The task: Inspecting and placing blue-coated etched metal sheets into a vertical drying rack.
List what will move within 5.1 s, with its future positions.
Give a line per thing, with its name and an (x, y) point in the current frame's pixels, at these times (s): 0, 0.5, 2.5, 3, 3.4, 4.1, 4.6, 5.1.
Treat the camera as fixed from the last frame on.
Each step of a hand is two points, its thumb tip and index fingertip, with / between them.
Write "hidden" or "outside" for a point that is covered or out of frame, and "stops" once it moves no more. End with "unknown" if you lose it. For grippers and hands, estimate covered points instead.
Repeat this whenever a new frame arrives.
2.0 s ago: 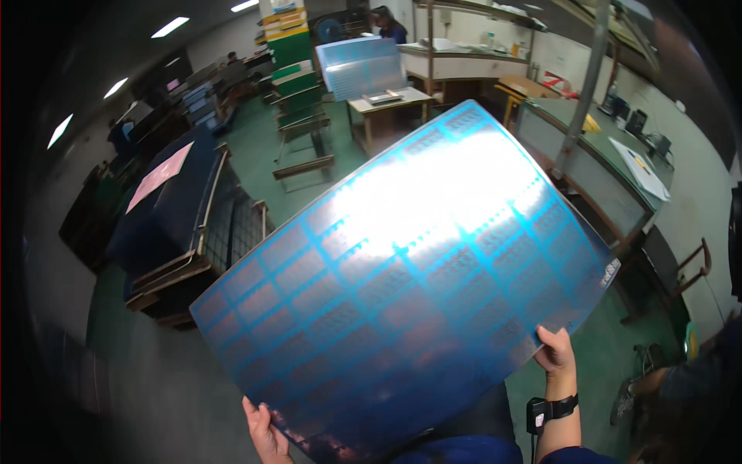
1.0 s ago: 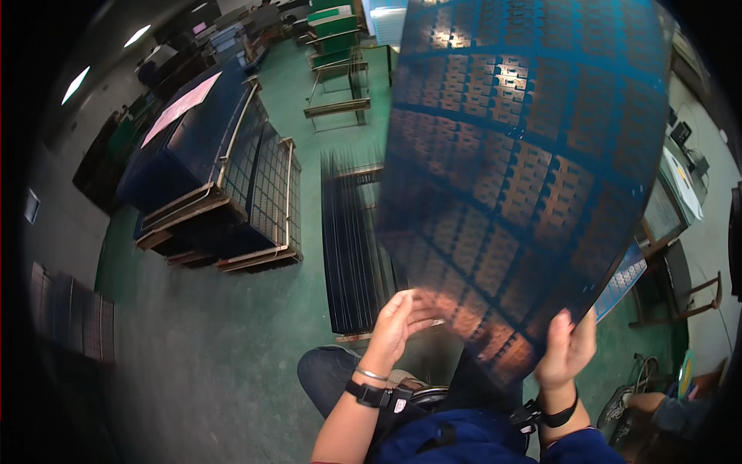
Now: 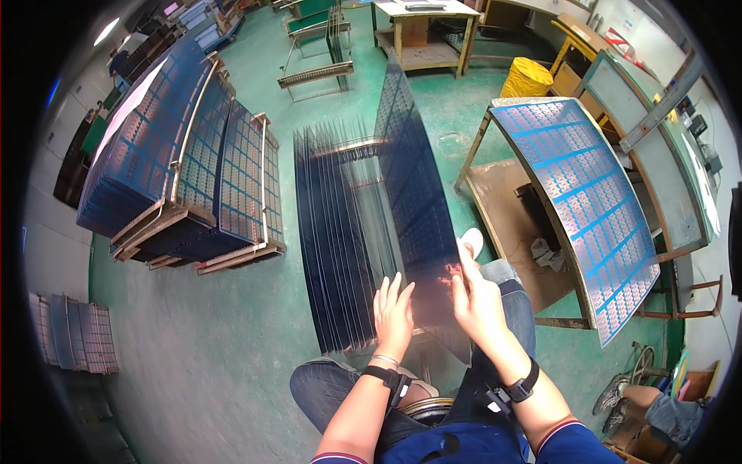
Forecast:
blue-coated etched metal sheet: hidden hidden (427, 301) (443, 301) (449, 302) (437, 329) (466, 429) (447, 392)
left hand: (407, 303)/(411, 285) (412, 308)/(402, 303) (316, 406)/(313, 385) (278, 409)/(285, 397) (234, 406)/(249, 407) (208, 426)/(222, 426) (191, 403)/(191, 391) (239, 409)/(254, 389)
right hand: (456, 277)/(462, 240) (422, 285)/(422, 253) (580, 303)/(574, 296) (606, 321)/(604, 319) (602, 343)/(605, 325) (633, 316)/(611, 299) (626, 303)/(628, 283) (615, 329)/(611, 309)

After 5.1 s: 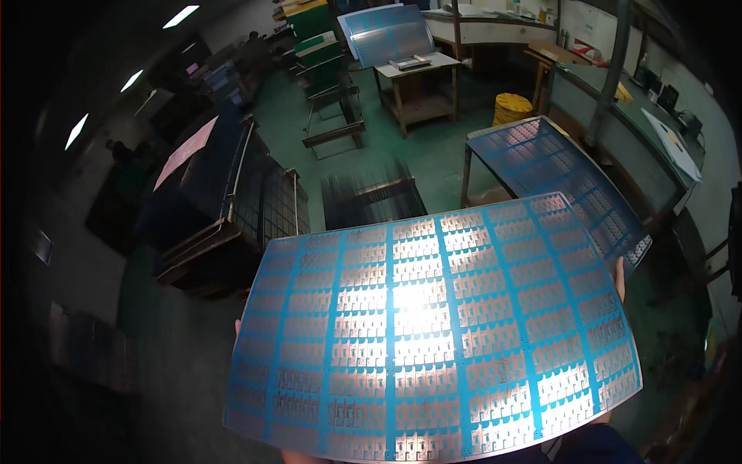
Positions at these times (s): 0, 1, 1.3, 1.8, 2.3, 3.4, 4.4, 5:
blue-coated etched metal sheet: (429, 325) (372, 199) (376, 201) (378, 190) (373, 191) (425, 256) (472, 191) (405, 232)
left hand: (270, 353)/(285, 340) (292, 340)/(293, 330) (289, 348)/(300, 350) (293, 353)/(302, 362) (299, 364)/(305, 360) (313, 356)/(324, 369) (357, 333)/(362, 327) (397, 303)/(399, 294)
right hand: (586, 278)/(578, 262) (578, 277)/(559, 274) (537, 312)/(529, 313) (530, 319)/(525, 319) (525, 324)/(522, 326) (539, 282)/(524, 277) (555, 259)/(546, 234) (439, 290)/(437, 262)

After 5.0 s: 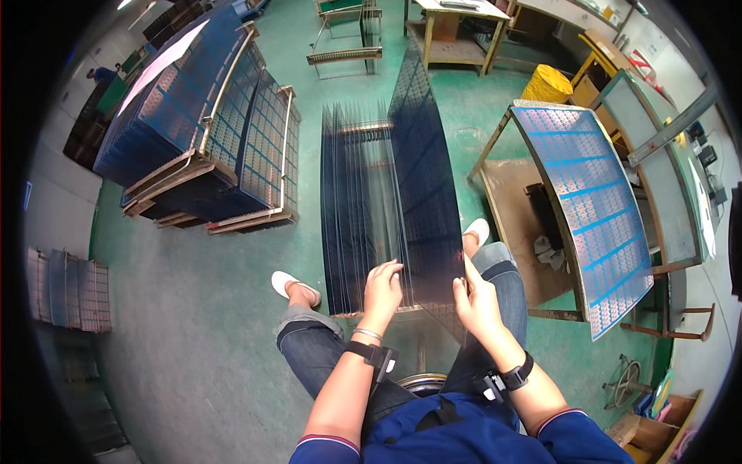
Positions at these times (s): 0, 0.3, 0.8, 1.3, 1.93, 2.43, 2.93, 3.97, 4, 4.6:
blue-coated etched metal sheet: (427, 197) (430, 181) (424, 205) hidden hidden hidden hidden hidden hidden hidden
blue-coated etched metal sheet: hidden hidden hidden (357, 208) (353, 246) (391, 268) (442, 303) (411, 347) (417, 350) (368, 228)
left hand: (396, 274)/(400, 264) (421, 276)/(412, 251) (410, 281)/(404, 278) (299, 305)/(305, 296) (213, 371)/(224, 340) (258, 362)/(259, 357) (228, 386)/(235, 383) (202, 370)/(221, 337) (202, 371)/(223, 337) (311, 380)/(315, 341)
right hand: (456, 282)/(462, 249) (456, 263)/(468, 221) (432, 285)/(431, 253) (453, 313)/(456, 284) (470, 327)/(455, 308) (558, 292)/(549, 273) (605, 329)/(616, 283) (573, 390)/(566, 382) (575, 389)/(567, 381) (534, 330)/(527, 296)

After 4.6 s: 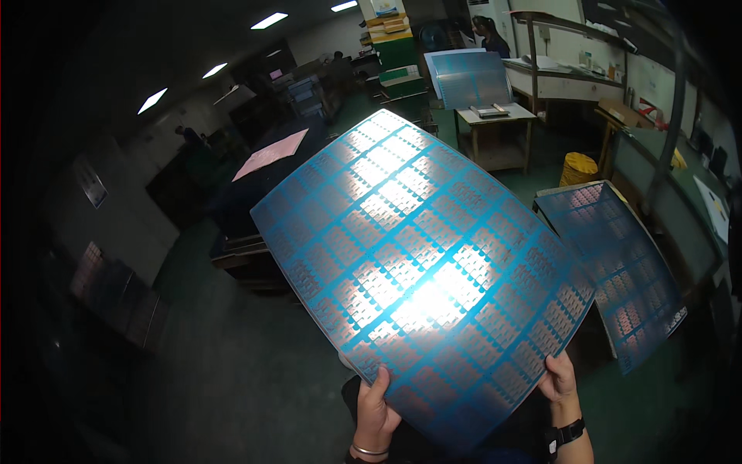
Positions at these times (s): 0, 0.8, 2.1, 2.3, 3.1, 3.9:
blue-coated etched metal sheet: (423, 273) (449, 249) (482, 299) (493, 301) (556, 244) (468, 272)
left hand: (371, 368)/(379, 346) (362, 375)/(370, 373) (365, 357)/(372, 368) (366, 355)/(376, 361) (388, 390)/(396, 390) (455, 344)/(457, 331)
right hand: (553, 355)/(547, 332) (574, 360)/(565, 361) (582, 331)/(569, 326) (580, 329)/(566, 327) (630, 280)/(628, 264) (491, 318)/(493, 297)

